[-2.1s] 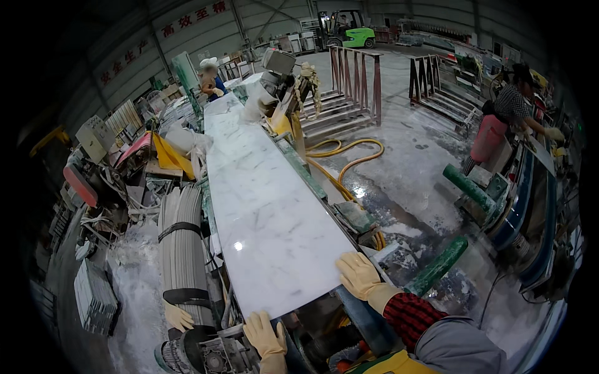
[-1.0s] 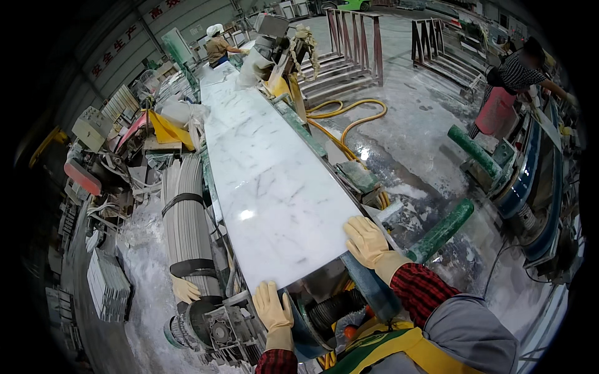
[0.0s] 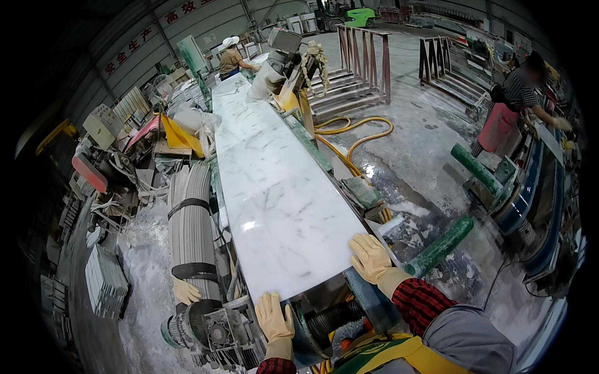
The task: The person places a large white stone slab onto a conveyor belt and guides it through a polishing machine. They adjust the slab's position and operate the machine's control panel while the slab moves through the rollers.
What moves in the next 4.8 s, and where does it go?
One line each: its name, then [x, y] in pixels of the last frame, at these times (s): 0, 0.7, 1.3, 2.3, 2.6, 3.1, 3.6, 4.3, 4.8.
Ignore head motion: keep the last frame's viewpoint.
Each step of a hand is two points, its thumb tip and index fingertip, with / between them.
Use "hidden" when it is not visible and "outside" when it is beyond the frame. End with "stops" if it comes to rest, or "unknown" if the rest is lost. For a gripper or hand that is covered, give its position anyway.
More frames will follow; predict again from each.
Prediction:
white marble slab: [296, 236] [296, 236] [296, 236] [296, 236] [277, 234] [282, 251] [273, 298] [297, 312] [305, 320]
left hand: [287, 308]/[274, 294] [289, 311]/[277, 297] [291, 313]/[277, 301] [294, 316]/[283, 301] [297, 322]/[286, 307] [296, 319]/[284, 305] [304, 331]/[294, 318] [295, 351]/[286, 336] [293, 330]/[276, 313]
right hand: [354, 257]/[353, 244] [356, 260]/[356, 248] [359, 263]/[358, 252] [332, 222]/[329, 208] [316, 196]/[312, 183] [327, 235]/[325, 219] [341, 319]/[342, 306] [355, 312]/[351, 308] [378, 348]/[373, 346]

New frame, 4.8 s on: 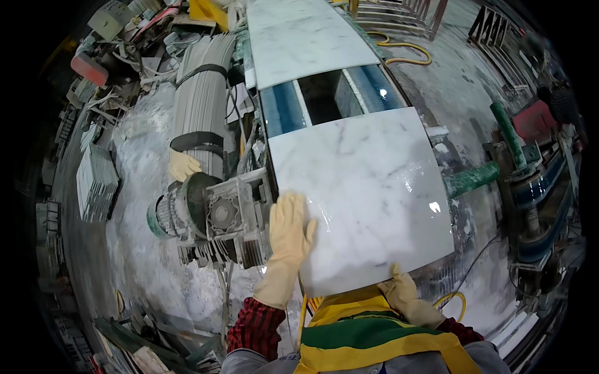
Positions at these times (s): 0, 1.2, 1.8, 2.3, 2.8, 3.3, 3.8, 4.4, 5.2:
white marble slab: [360, 196] [448, 178] [537, 224] [537, 229] [554, 210] [551, 206] [557, 204] [557, 202] [563, 191]
left hand: [314, 220]/[299, 194] [340, 117]/[316, 131] [495, 162]/[479, 167] [521, 176]/[513, 181] [529, 169]/[523, 174] [528, 169]/[522, 174] [525, 178]/[519, 181] [526, 190]/[520, 198] [536, 181]/[533, 185]
right hand: [396, 265]/[386, 262] [425, 256]/[413, 255] [534, 253]/[523, 256] [520, 266]/[521, 268] [538, 257]/[543, 250] [524, 271]/[517, 270] [530, 264]/[525, 262] [530, 244]/[523, 241] [539, 228]/[534, 224]

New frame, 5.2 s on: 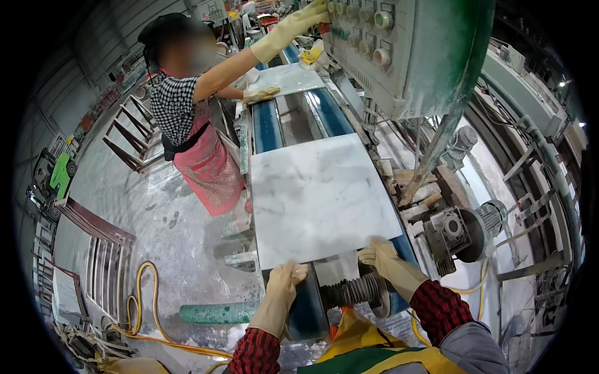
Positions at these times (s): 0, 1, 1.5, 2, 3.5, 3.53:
white marble slab: [321, 196] [293, 135] [294, 122] [293, 117] [287, 107] [287, 107]
left hand: [294, 264]/[299, 269] [281, 191]/[282, 190] [277, 169]/[280, 169] [276, 153]/[284, 159] [323, 310]/[313, 290] [326, 314]/[316, 294]
right hand: [371, 238]/[362, 248] [345, 170]/[341, 177] [338, 149]/[333, 156] [340, 139]/[336, 146] [380, 260]/[377, 250] [384, 271]/[382, 258]

